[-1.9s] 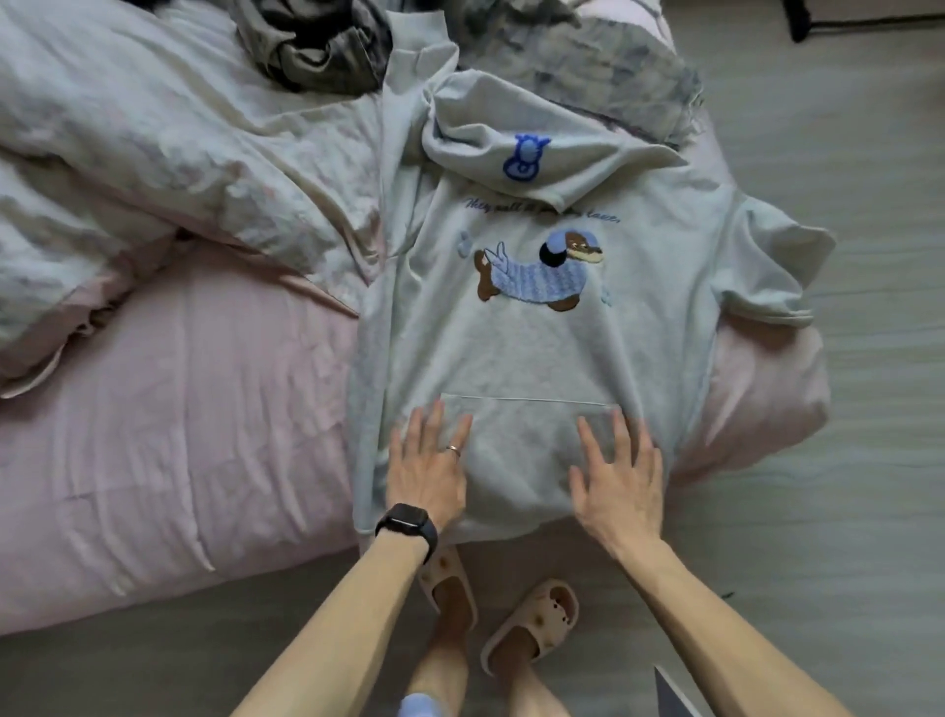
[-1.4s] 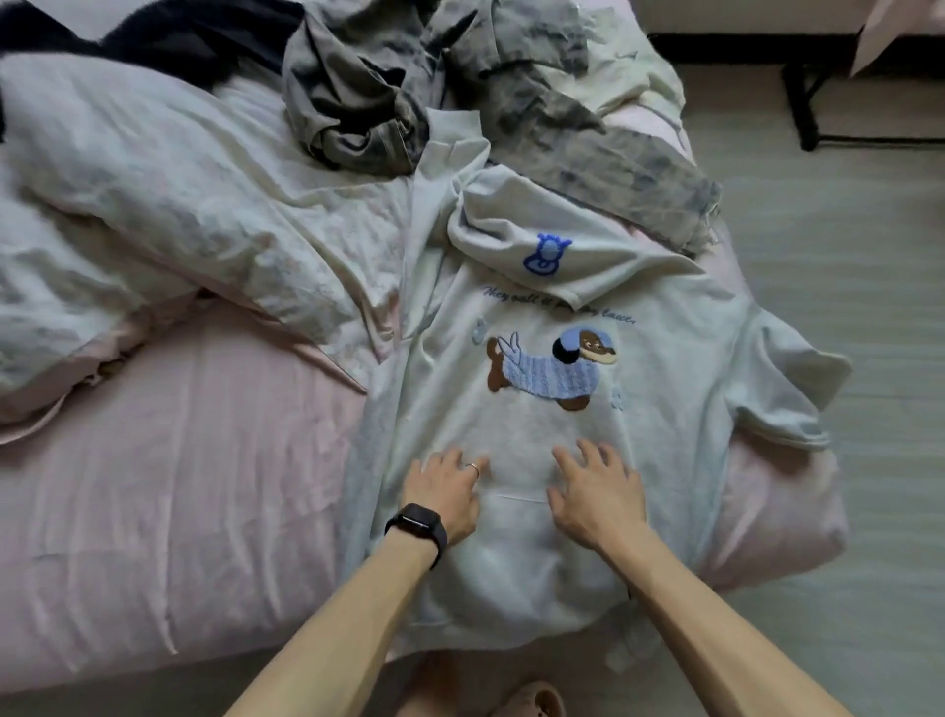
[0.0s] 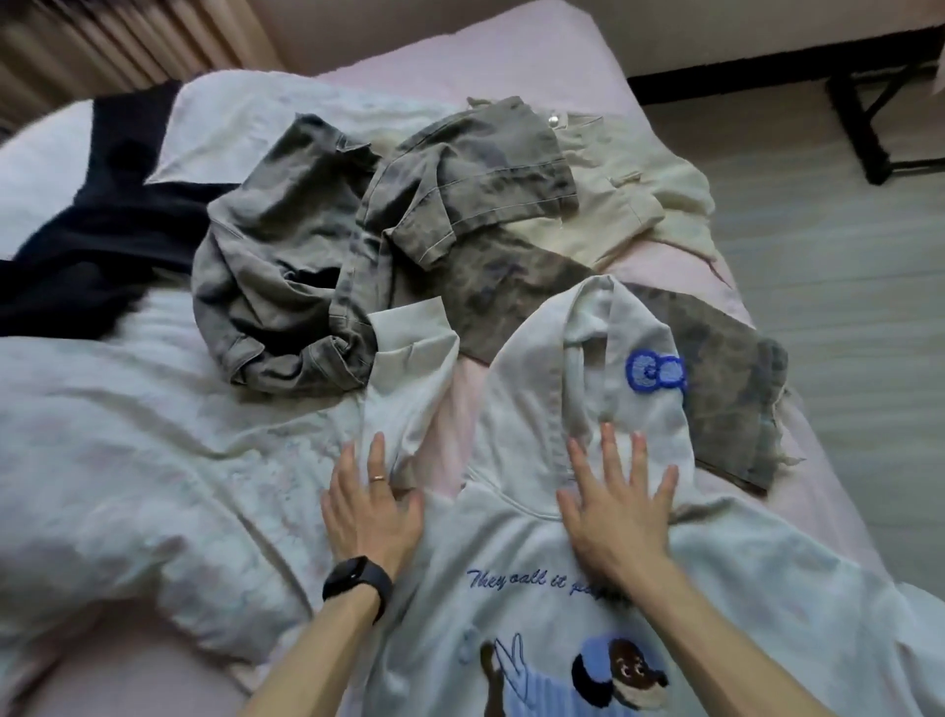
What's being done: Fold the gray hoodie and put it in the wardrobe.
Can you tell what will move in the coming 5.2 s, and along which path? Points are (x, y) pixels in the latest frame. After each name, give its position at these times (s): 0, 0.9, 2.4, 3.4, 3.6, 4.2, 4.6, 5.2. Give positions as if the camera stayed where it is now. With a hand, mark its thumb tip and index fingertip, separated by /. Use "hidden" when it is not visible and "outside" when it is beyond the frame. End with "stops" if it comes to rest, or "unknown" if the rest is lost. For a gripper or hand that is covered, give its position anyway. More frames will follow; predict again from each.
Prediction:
gray hoodie: (569, 636) (359, 682) (215, 621) outside outside outside outside (534, 716)
left hand: (415, 488)/(377, 438) (199, 566)/(206, 547) (79, 441)/(69, 410) outside/(399, 679) (333, 702)/(334, 610) (313, 700)/(339, 637) (303, 614)/(299, 621) (397, 656)/(395, 591)
right hand: (564, 487)/(580, 436) (232, 396)/(195, 396) (156, 380)/(130, 369) outside (504, 710)/(551, 650) (442, 590)/(448, 591) (384, 499)/(373, 496) outside

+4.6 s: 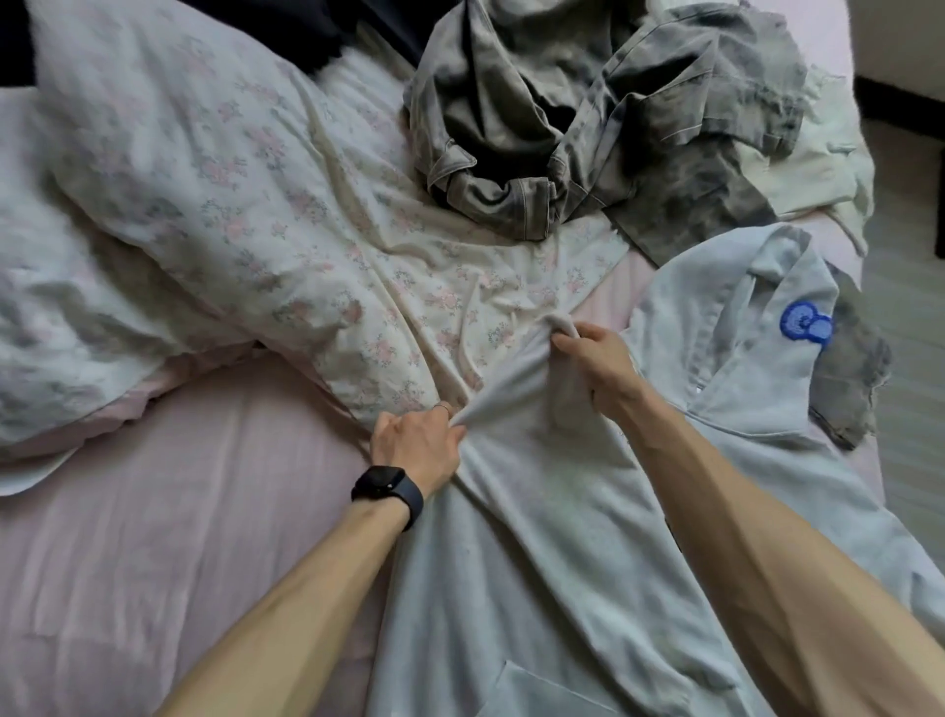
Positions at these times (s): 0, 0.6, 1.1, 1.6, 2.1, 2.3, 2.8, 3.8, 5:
gray hoodie: (620, 554) (627, 550) (627, 550) (722, 557) outside outside outside (635, 540) (628, 581)
left hand: (459, 418)/(446, 424) (517, 479)/(526, 429) (733, 647)/(737, 576) outside outside outside outside (600, 589)/(614, 588) (899, 549)/(843, 500)
right hand: (555, 347)/(549, 340) (627, 624)/(656, 577) outside/(831, 695) outside outside outside outside (665, 685)/(668, 672) (825, 645)/(794, 633)

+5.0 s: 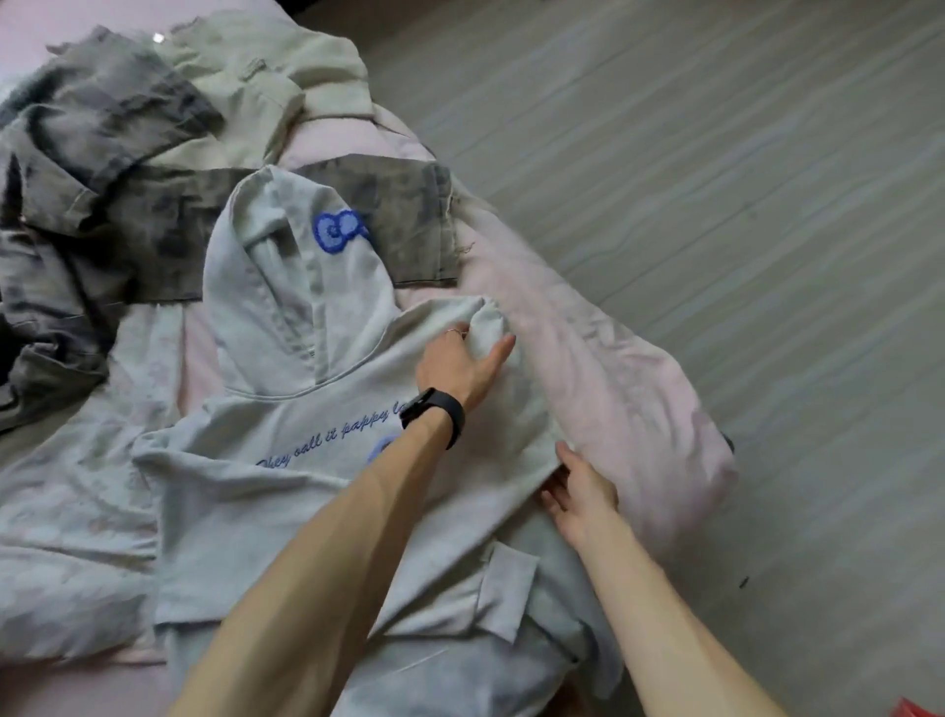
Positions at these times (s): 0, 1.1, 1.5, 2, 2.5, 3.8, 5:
gray hoodie: (413, 532) (404, 496) (404, 496) (409, 481) (394, 556) outside (379, 472)
left hand: (508, 337)/(473, 329) (368, 623)/(352, 568) (309, 711)/(294, 651) outside outside outside (178, 447)/(192, 419)
right hand: (554, 442)/(547, 447) (412, 565)/(400, 503) (440, 598)/(447, 535) (570, 648)/(617, 628) outside outside (483, 342)/(473, 317)

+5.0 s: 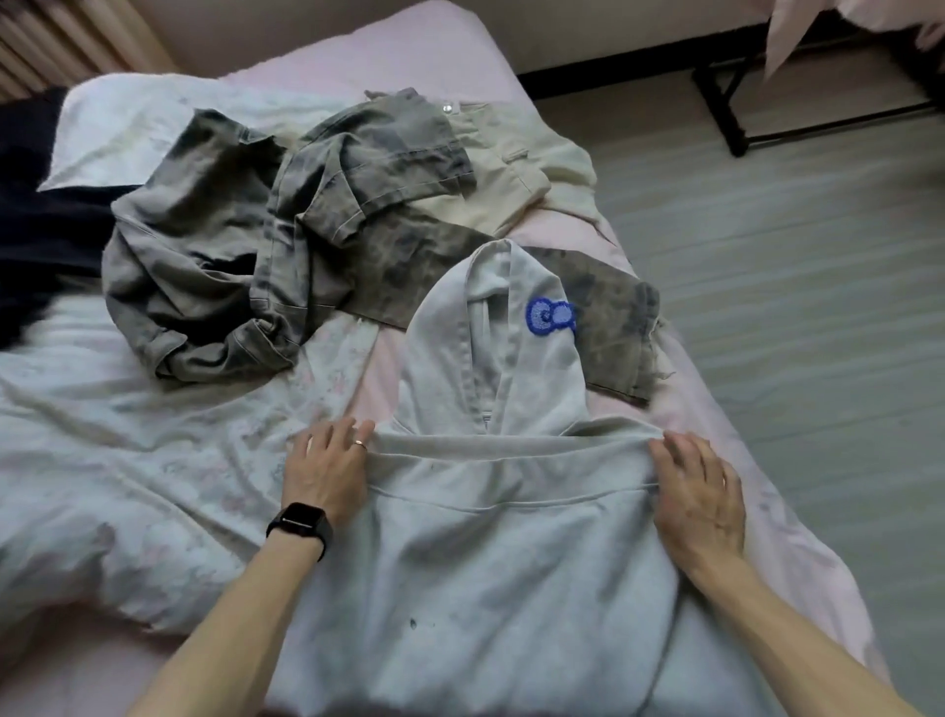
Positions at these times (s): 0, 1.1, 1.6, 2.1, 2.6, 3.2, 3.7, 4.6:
gray hoodie: (502, 562) (481, 555) (492, 549) (492, 549) (509, 474) (501, 537) (484, 584) (492, 565)
left hand: (342, 464)/(356, 438) (294, 449)/(298, 445) (430, 483)/(431, 439) (368, 431)/(356, 399) (458, 296)/(444, 279) (400, 435)/(412, 432) (458, 618)/(444, 565) outside/(743, 606)
right hand: (672, 479)/(662, 447) (678, 453)/(680, 445) (535, 489)/(540, 441) (575, 448)/(598, 420) (542, 284)/(556, 269) (583, 457)/(560, 429) (535, 621)/(534, 575) (675, 490)/(692, 474)

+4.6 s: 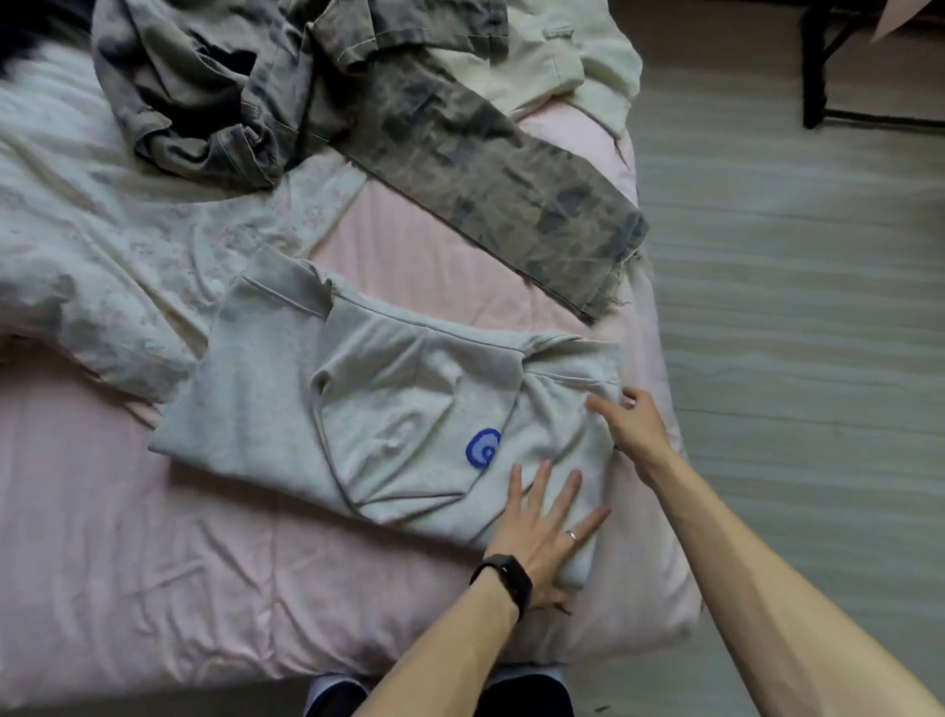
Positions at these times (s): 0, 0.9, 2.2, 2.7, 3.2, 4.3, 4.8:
gray hoodie: (406, 414) (275, 401) (304, 380) (309, 383) (308, 380) outside hidden
left hand: (571, 600)/(600, 500) (231, 459)/(235, 437) (267, 386)/(262, 343) (277, 373)/(264, 331) (280, 376)/(253, 327) outside unknown
right hand: (584, 400)/(608, 395) (319, 284)/(367, 280) (324, 362)/(349, 315) (320, 392)/(384, 359) (310, 401)/(366, 363) outside unknown

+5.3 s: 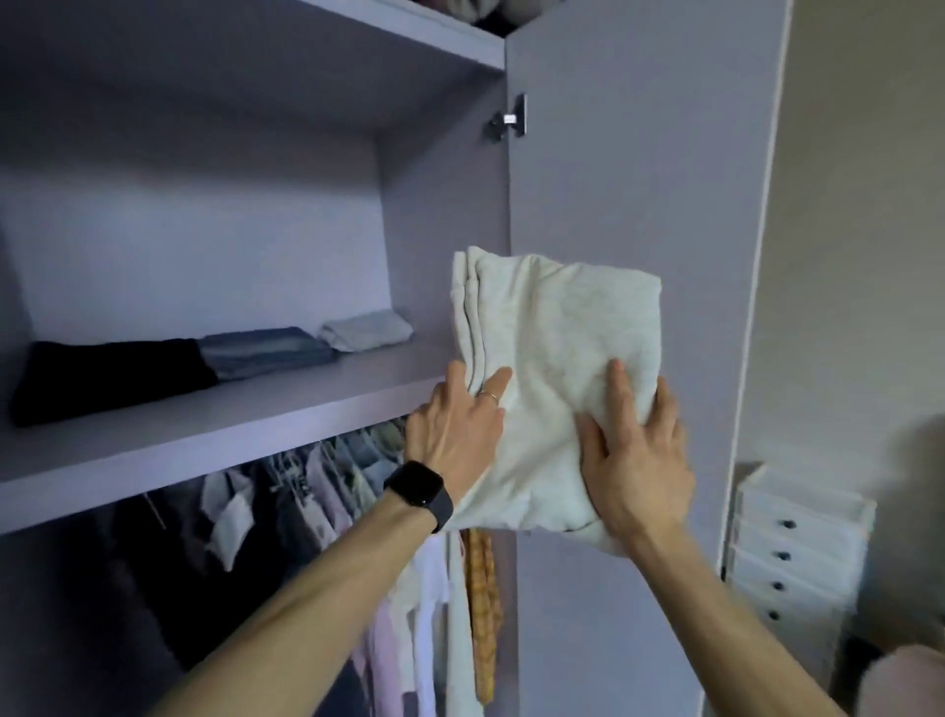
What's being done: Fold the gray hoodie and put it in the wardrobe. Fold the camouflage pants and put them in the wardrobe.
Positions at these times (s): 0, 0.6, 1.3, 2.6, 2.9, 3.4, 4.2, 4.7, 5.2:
gray hoodie: (558, 387) (409, 329) (396, 341) hidden hidden hidden hidden hidden hidden
left hand: (494, 410)/(496, 369) (385, 329)/(374, 316) (425, 333)/(415, 342) (715, 702)/(741, 674) outside unknown
right hand: (580, 419)/(616, 364) (426, 302)/(428, 276) (427, 310)/(432, 313) outside outside unknown

